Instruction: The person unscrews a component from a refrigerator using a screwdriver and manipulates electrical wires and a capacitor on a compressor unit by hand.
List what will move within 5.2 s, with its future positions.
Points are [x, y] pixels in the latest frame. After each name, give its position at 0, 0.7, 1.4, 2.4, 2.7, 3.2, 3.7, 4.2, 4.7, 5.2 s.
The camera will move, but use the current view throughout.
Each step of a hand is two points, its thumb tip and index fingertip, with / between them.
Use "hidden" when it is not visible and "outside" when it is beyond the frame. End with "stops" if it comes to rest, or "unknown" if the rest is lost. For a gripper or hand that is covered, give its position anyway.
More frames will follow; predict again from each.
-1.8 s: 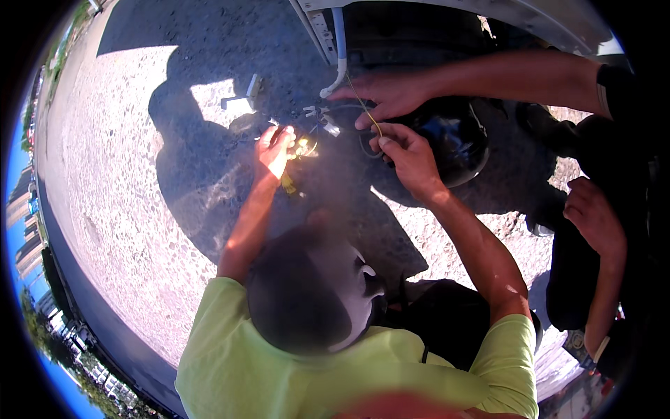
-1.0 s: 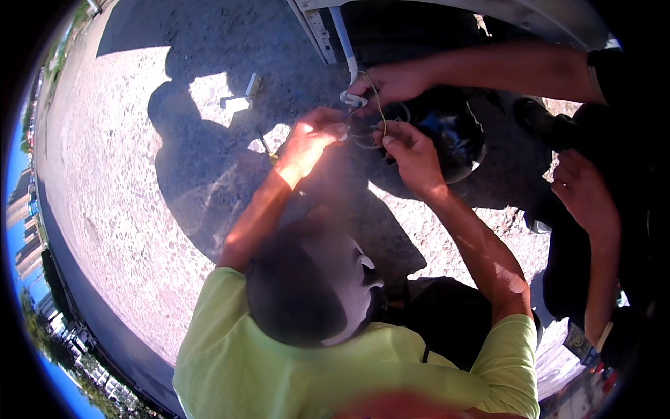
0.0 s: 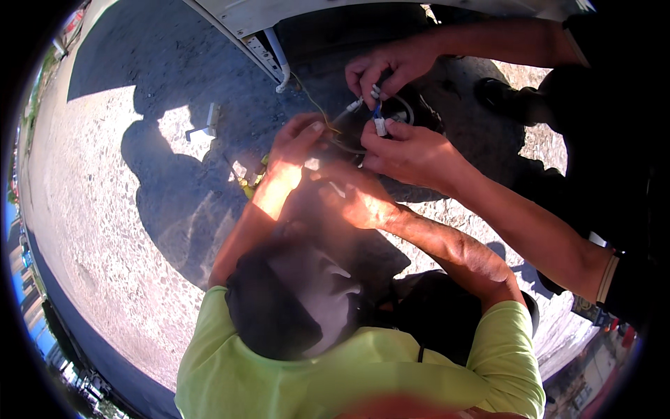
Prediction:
grey wire harness with white connectors: [355, 106] [349, 110] [361, 105] [363, 113] [364, 113] [361, 111] [359, 117] [362, 119] [362, 124] [363, 132]
yellow-green ground wire: [313, 101] [325, 94] [302, 81] [303, 82] [303, 82] [303, 83] [304, 85] [308, 86] [306, 89] [306, 92]
left hand: [316, 124]/[323, 117] [313, 131]/[320, 126] [353, 114]/[347, 94] [353, 111]/[356, 105] [351, 110]/[354, 105] [347, 112]/[350, 106] [345, 118]/[347, 112] [346, 124]/[349, 116] [346, 129]/[351, 121] [350, 129]/[356, 123]
right hand: [325, 193]/[316, 177] [322, 213]/[313, 203] [322, 222]/[310, 209] [322, 228]/[311, 218] [322, 227]/[312, 218] [321, 229]/[312, 219] [322, 232]/[313, 221] [326, 230]/[316, 219] [373, 195]/[368, 183] [353, 213]/[346, 200]

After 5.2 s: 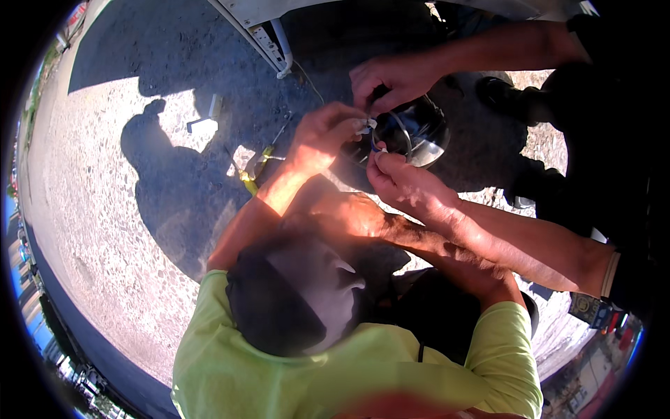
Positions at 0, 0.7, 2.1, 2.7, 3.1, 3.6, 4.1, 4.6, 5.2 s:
grey wire harness with white connectors: [367, 126] [360, 136] [358, 114] [357, 114] stops
yellow-green ground wire: [311, 84] [312, 91] [301, 88] stops
left hand: [354, 123]/[360, 116] [343, 143]/[347, 134] [342, 127]/[340, 114] [340, 126]/[336, 117] [340, 127]/[336, 117] [339, 128]/[335, 118] [337, 127]/[332, 116] stops
right hand: [355, 207]/[348, 194] [326, 225]/[318, 215] stops

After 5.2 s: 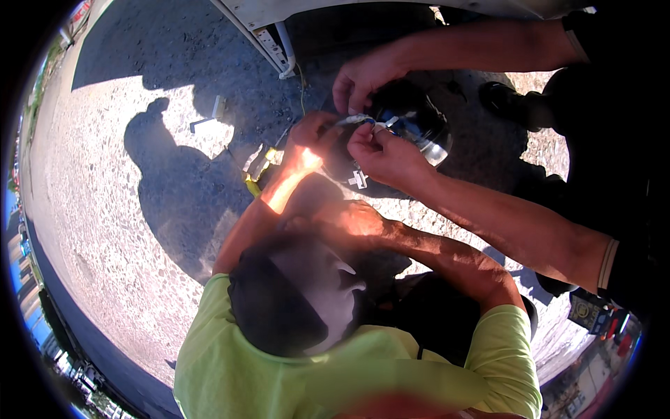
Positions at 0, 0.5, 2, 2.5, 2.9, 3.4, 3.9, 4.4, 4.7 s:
grey wire harness with white connectors: [356, 119] [347, 126] hidden [348, 155] [345, 149] [342, 148] [341, 148] [337, 148] [338, 153]
left hand: [337, 130]/[334, 118] [337, 134]/[335, 123] [360, 168]/[370, 159] [341, 150]/[350, 145] [338, 141]/[345, 139] [322, 151]/[328, 144] [330, 154]/[336, 154] [322, 151]/[334, 148] [325, 159]/[331, 149]
right hand: [326, 232]/[320, 222] [327, 234]/[320, 225] [347, 177]/[347, 171] [357, 160]/[353, 137] [358, 147]/[357, 141] [363, 142]/[358, 148] [356, 146]/[354, 149] [353, 150]/[350, 155] [349, 148]/[349, 155]

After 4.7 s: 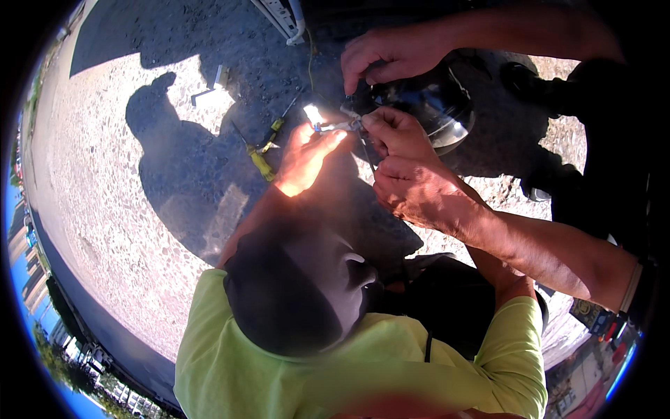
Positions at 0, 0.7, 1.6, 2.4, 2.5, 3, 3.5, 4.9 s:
grey wire harness with white connectors: [352, 125] [352, 147] [354, 141] [351, 135] [351, 136] [351, 135] [346, 131] [346, 128]
left hand: [338, 131]/[343, 121] [343, 142]/[351, 142] [349, 145]/[353, 156] [349, 146]/[346, 143] [348, 147]/[344, 142] [348, 147]/[344, 141] [332, 130]/[341, 146] [304, 125]/[311, 119]

